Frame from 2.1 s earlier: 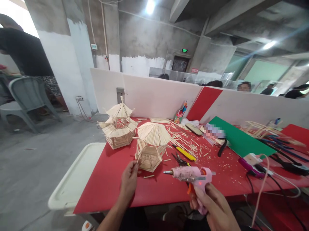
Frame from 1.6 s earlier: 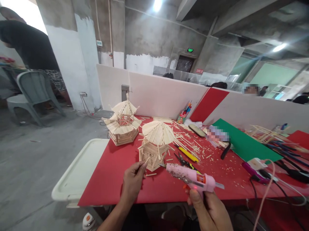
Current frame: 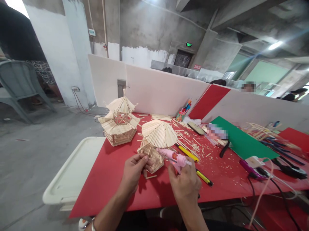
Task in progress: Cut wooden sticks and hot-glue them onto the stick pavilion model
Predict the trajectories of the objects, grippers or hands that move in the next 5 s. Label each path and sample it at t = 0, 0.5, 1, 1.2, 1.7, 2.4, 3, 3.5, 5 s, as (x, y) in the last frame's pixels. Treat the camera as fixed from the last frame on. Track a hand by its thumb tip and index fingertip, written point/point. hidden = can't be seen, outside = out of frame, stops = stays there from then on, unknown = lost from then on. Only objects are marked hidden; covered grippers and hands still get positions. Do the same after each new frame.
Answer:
short wooden stick: (149, 152) (149, 154) (150, 154) (150, 154) (151, 152) (150, 153) (150, 151) (149, 151) (142, 148)

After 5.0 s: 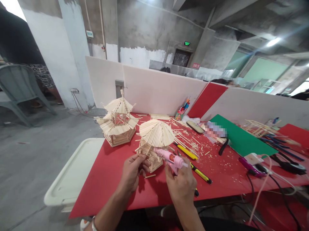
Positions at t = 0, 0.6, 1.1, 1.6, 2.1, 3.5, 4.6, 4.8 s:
pink hot glue gun: (171, 158) (171, 158) (171, 158) (171, 158) (172, 158) (211, 168) (191, 159) (183, 156)
short wooden stick: (150, 176) (150, 176) (150, 176) (150, 176) (150, 176) (152, 176) (154, 162) (155, 159)
left hand: (147, 155)/(146, 160) (146, 154)/(146, 160) (144, 153)/(146, 160) (145, 154)/(146, 160) (145, 153)/(146, 159) (150, 174)/(152, 176) (159, 168)/(155, 170) (159, 165)/(156, 168)
right hand: (170, 162)/(175, 159) (169, 162)/(175, 158) (169, 161)/(175, 158) (169, 161)/(175, 158) (170, 162)/(175, 159) (211, 177)/(205, 179) (186, 167)/(191, 162) (181, 162)/(188, 156)

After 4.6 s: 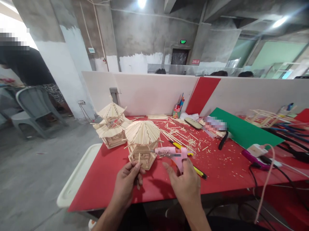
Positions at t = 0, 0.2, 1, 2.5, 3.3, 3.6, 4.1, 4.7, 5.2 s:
pink hot glue gun: (175, 154) (168, 152) stops
short wooden stick: (140, 159) (141, 156) (138, 156) (141, 155) stops
left hand: (142, 164)/(141, 167) (142, 161)/(143, 165) (140, 160)/(142, 163) (143, 159)/(143, 164) (145, 156)/(143, 161) stops
right hand: (169, 162)/(177, 158) (164, 158)/(173, 152) (164, 160)/(169, 153) (166, 159)/(169, 152) (163, 157)/(170, 152) stops

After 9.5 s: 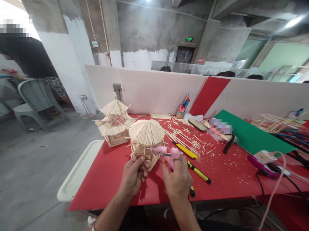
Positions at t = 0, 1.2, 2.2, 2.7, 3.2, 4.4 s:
left hand: (147, 156)/(145, 161) (145, 158)/(144, 162) (142, 155)/(140, 162) (141, 156)/(139, 162) (141, 156)/(139, 162) (138, 153)/(139, 162)

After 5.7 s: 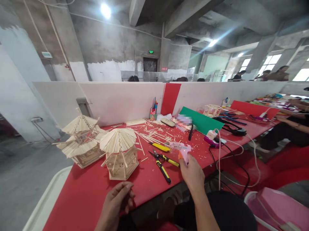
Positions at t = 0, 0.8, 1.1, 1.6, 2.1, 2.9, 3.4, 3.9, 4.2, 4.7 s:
pink hot glue gun: (182, 150) (192, 154) stops
long wooden stick: (141, 144) (141, 144) (140, 144) (157, 150) (134, 197) (121, 186) (111, 197) (110, 198) (114, 193) (133, 188)
left hand: (133, 183)/(132, 186) (147, 174)/(146, 179) (136, 180)/(135, 186) (133, 183)/(134, 190) (139, 181)/(140, 184) (125, 182)/(127, 184) (119, 178)/(119, 179) (119, 180)/(119, 182) (122, 188)/(124, 191) (120, 195)/(119, 199)
right hand: (182, 158)/(183, 155) (161, 155)/(160, 155) (141, 149)/(143, 145) (153, 164)/(152, 168) (141, 211)/(139, 220) (131, 172)/(129, 171) (129, 175)/(127, 176) (129, 175)/(127, 175) (131, 183)/(129, 184) (152, 175)/(149, 176)

